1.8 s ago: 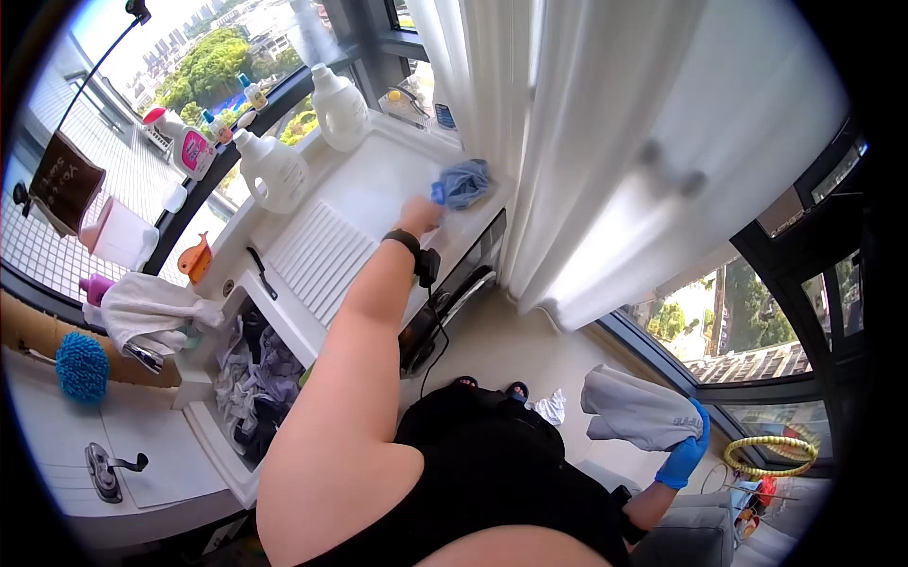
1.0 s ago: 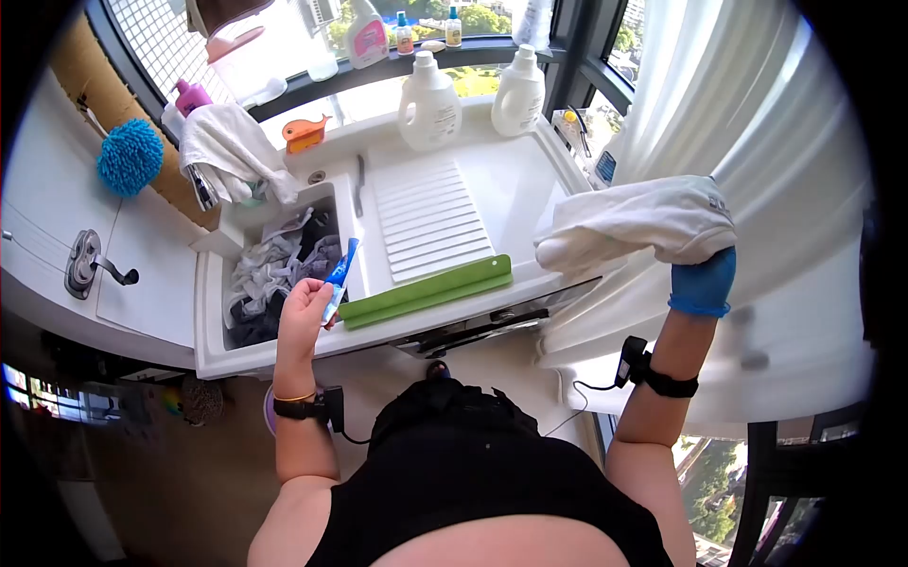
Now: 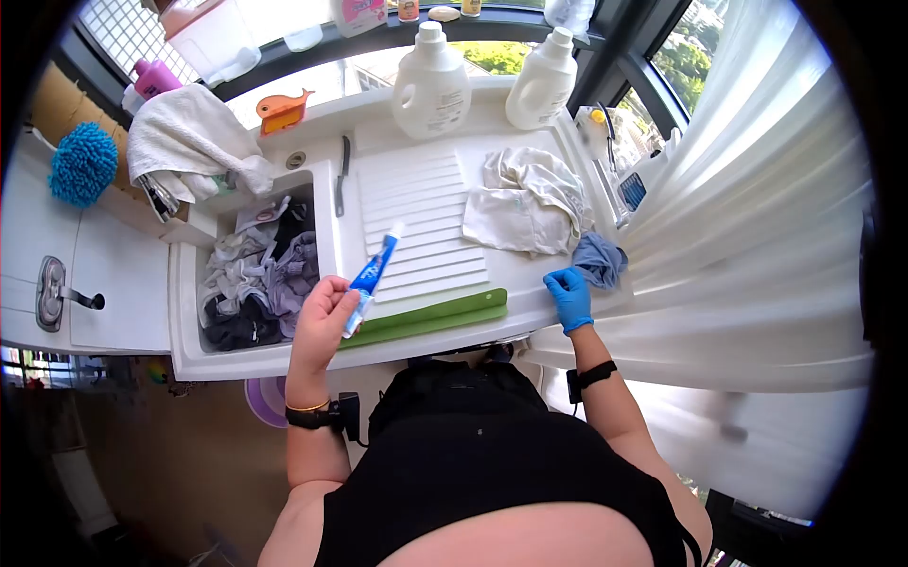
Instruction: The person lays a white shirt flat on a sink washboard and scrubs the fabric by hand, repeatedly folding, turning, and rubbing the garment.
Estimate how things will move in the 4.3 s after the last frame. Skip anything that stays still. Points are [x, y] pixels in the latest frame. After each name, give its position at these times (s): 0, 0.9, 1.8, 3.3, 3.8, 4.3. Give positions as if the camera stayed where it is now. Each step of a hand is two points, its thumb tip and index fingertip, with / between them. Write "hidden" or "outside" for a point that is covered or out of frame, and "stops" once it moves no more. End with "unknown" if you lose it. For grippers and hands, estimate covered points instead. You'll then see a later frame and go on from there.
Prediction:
blue and white tube: [372, 276] [510, 295] [497, 280] [616, 156] stops
light blue garment: [600, 261] [600, 261] [600, 261] [596, 262] [503, 309] [450, 362]
left hand: [356, 293]/[356, 294] [529, 309]/[512, 297] [512, 258]/[490, 282] [460, 308]/[462, 296] [485, 343]/[493, 306] [420, 350]/[422, 331]
right hand: [541, 279]/[544, 279] [537, 315]/[519, 293] [505, 283]/[495, 280] [609, 254]/[619, 246] [539, 289]/[530, 267] [507, 358]/[469, 293]

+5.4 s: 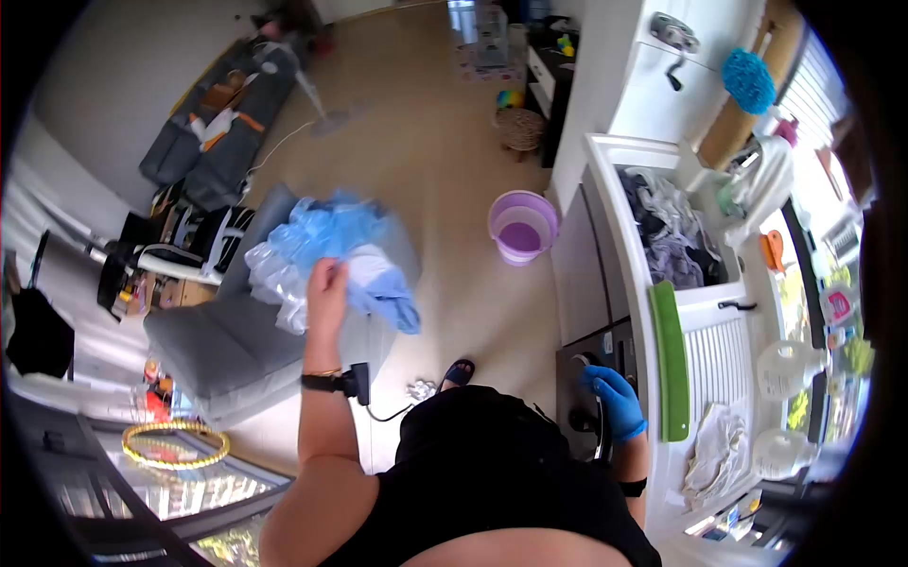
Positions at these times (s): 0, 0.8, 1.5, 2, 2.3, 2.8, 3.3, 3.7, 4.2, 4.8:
white shirt: [717, 454] [717, 454] [717, 454] [717, 454] [717, 454] [717, 454] [717, 454] [716, 452] [751, 429] [740, 369]
light blue garment: [380, 288] [359, 244] hidden hidden hidden hidden hidden hidden hidden hidden
thin black brush: [736, 305] [736, 305] [736, 305] [743, 310] [743, 324] [762, 507] [729, 530] stops
left hand: [343, 267]/[338, 266] [526, 259]/[529, 260] [584, 274]/[582, 272] [604, 267]/[603, 265] [643, 261]/[642, 261] [685, 259]/[683, 261] [667, 259]/[665, 259] [680, 278]/[679, 277] [718, 327]/[718, 327] [756, 284]/[758, 292]
right hand: [595, 383]/[587, 370] [656, 433]/[659, 423] [727, 308]/[729, 302] [727, 310]/[727, 312] [741, 335]/[737, 337] [753, 513]/[752, 512] [724, 491]/[729, 489] [718, 486]/[717, 483] [773, 458]/[773, 436] [774, 428]/[769, 411]

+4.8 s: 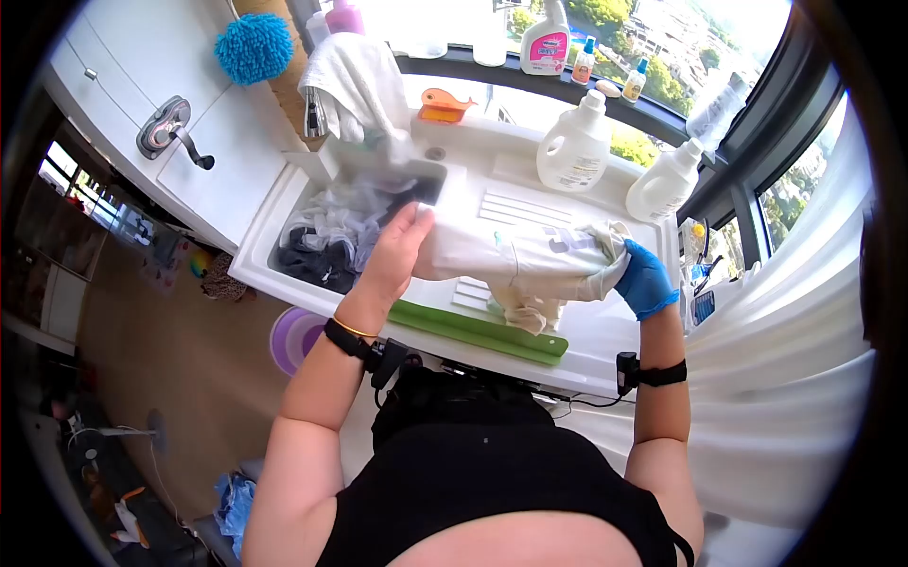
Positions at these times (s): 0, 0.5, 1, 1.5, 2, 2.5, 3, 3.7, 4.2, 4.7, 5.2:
white shirt: [525, 264] [582, 183] [541, 262] [544, 258] [545, 257] [607, 218] [575, 257] [581, 259] [585, 258] [588, 262] [572, 267]
left hand: [428, 214]/[442, 210] [447, 105]/[452, 119] [442, 252]/[441, 252] [441, 298]/[453, 285] [454, 282]/[458, 280] [495, 200]/[496, 201] [494, 285]/[499, 249] [503, 267]/[511, 235] [510, 232]/[522, 207] [506, 240]/[517, 210] [478, 274]/[485, 256]
right hand: [627, 238]/[603, 229] [744, 203]/[728, 174] [590, 310]/[581, 312] [573, 288]/[570, 289] [595, 290]/[598, 276] [704, 177]/[706, 163] [500, 288]/[505, 256] [509, 262]/[513, 233] [516, 228]/[522, 206] [513, 239]/[515, 214] [530, 326]/[529, 307]

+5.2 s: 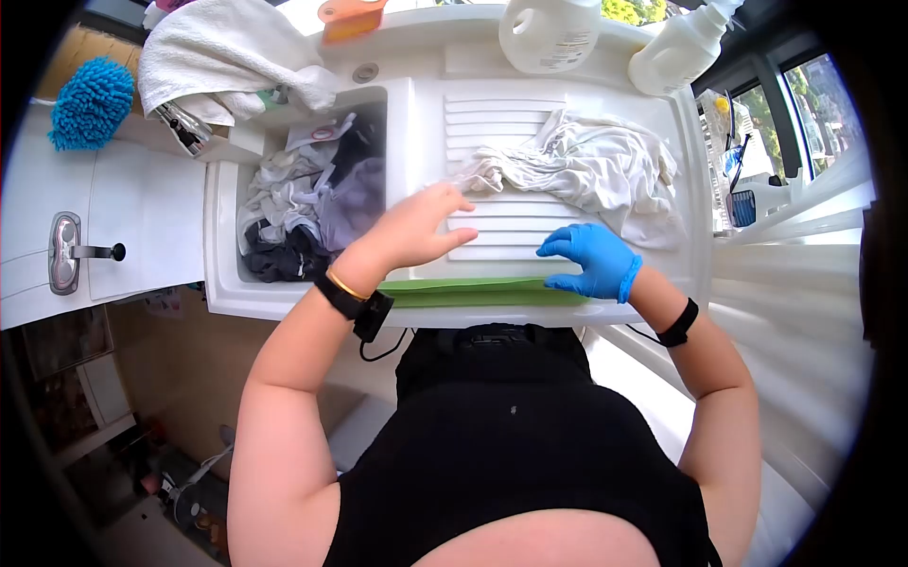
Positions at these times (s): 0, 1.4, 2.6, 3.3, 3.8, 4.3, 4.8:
left hand: [469, 238]/[471, 206] [462, 305]/[450, 296] [471, 303]/[464, 293] [434, 303]/[428, 299] [474, 299]/[470, 296] [409, 307]/[403, 299] [408, 299]/[399, 292]
right hand: [551, 282]/[543, 254] [499, 309]/[503, 294] [499, 299]/[499, 290] [546, 298]/[545, 290] [514, 298]/[508, 293] [576, 303]/[580, 291] [579, 296]/[581, 283]

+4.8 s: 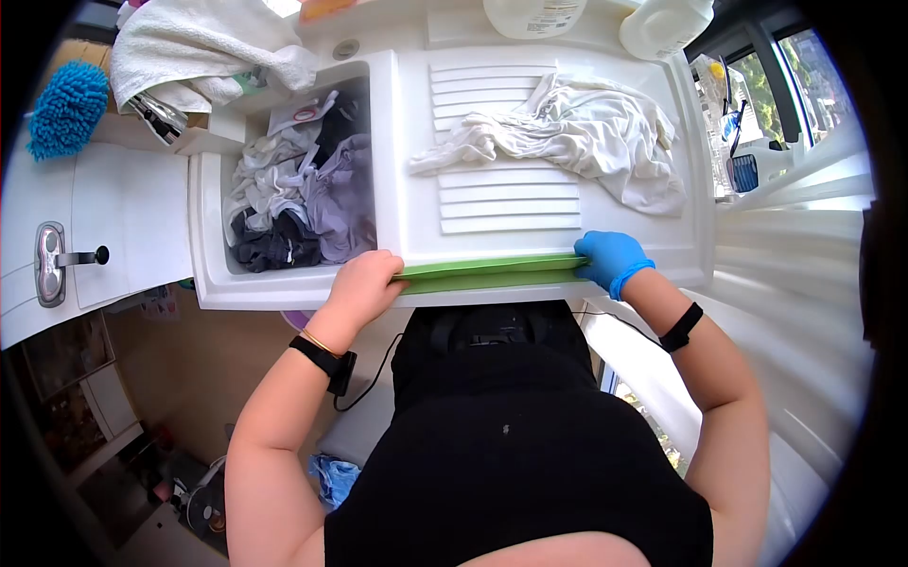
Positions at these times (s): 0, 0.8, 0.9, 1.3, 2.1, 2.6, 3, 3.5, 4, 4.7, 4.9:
green silicone splash guard: [490, 272] [486, 272] [485, 272] [493, 271] [510, 268] [495, 272] [492, 270] [482, 274] stops
left hand: [402, 277]/[392, 271] [391, 284]/[388, 274] [391, 284]/[387, 275] [399, 280]/[392, 270] [431, 279]/[428, 272] [471, 275]/[471, 273] [477, 280]/[475, 275] [420, 286]/[405, 278] [389, 284]/[373, 283] [436, 290]/[417, 280] [444, 288]/[418, 279]
right hand: [582, 265]/[583, 252] [589, 273]/[587, 258] [589, 273]/[588, 259] [588, 274]/[587, 258] [588, 274]/[587, 260] [535, 267]/[532, 267] [517, 272]/[513, 269] [562, 274]/[568, 262] [584, 268]/[580, 261] [529, 281]/[537, 267] [526, 284]/[537, 267]

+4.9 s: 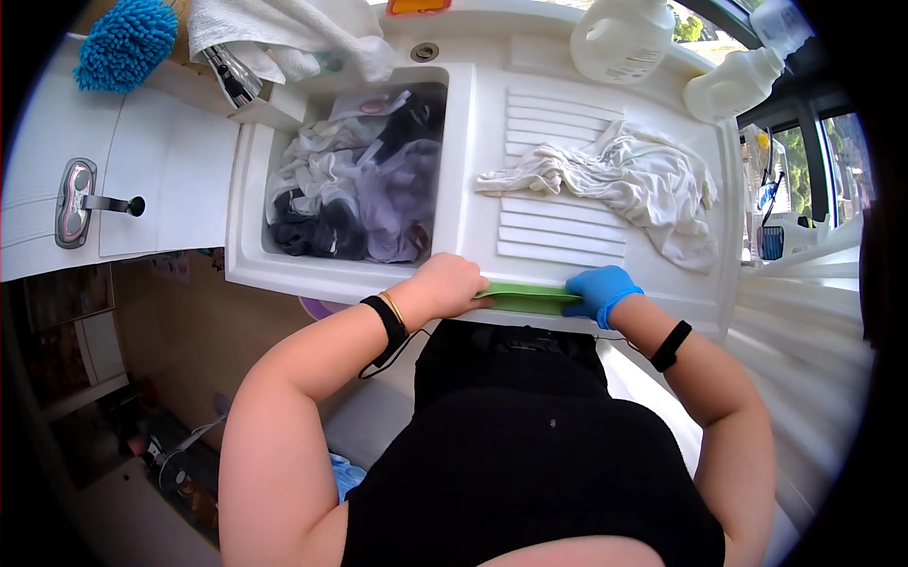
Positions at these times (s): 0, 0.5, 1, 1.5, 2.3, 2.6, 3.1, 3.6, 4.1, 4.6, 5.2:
green silicone splash guard: [526, 298] [514, 298] [513, 295] [515, 294] [491, 288] [473, 293] [529, 297] [556, 300] [560, 298] [548, 296] [541, 294]
left hand: [492, 307]/[466, 293] [447, 297]/[434, 285] [428, 278]/[431, 278] [431, 294]/[433, 291] [440, 289]/[445, 285] [441, 286]/[446, 282] [450, 294]/[443, 285] [509, 292]/[493, 286] [501, 300]/[499, 298] [507, 303]/[499, 294] [516, 298]/[502, 287]
right hand: [566, 315]/[577, 300] [560, 312]/[574, 299] [530, 307]/[543, 296] [530, 307]/[539, 295] [496, 297]/[504, 289] [484, 293]/[485, 291] [595, 313]/[597, 300] [620, 310]/[614, 305] [633, 308]/[629, 308] [610, 314]/[614, 301] [606, 311]/[613, 300]

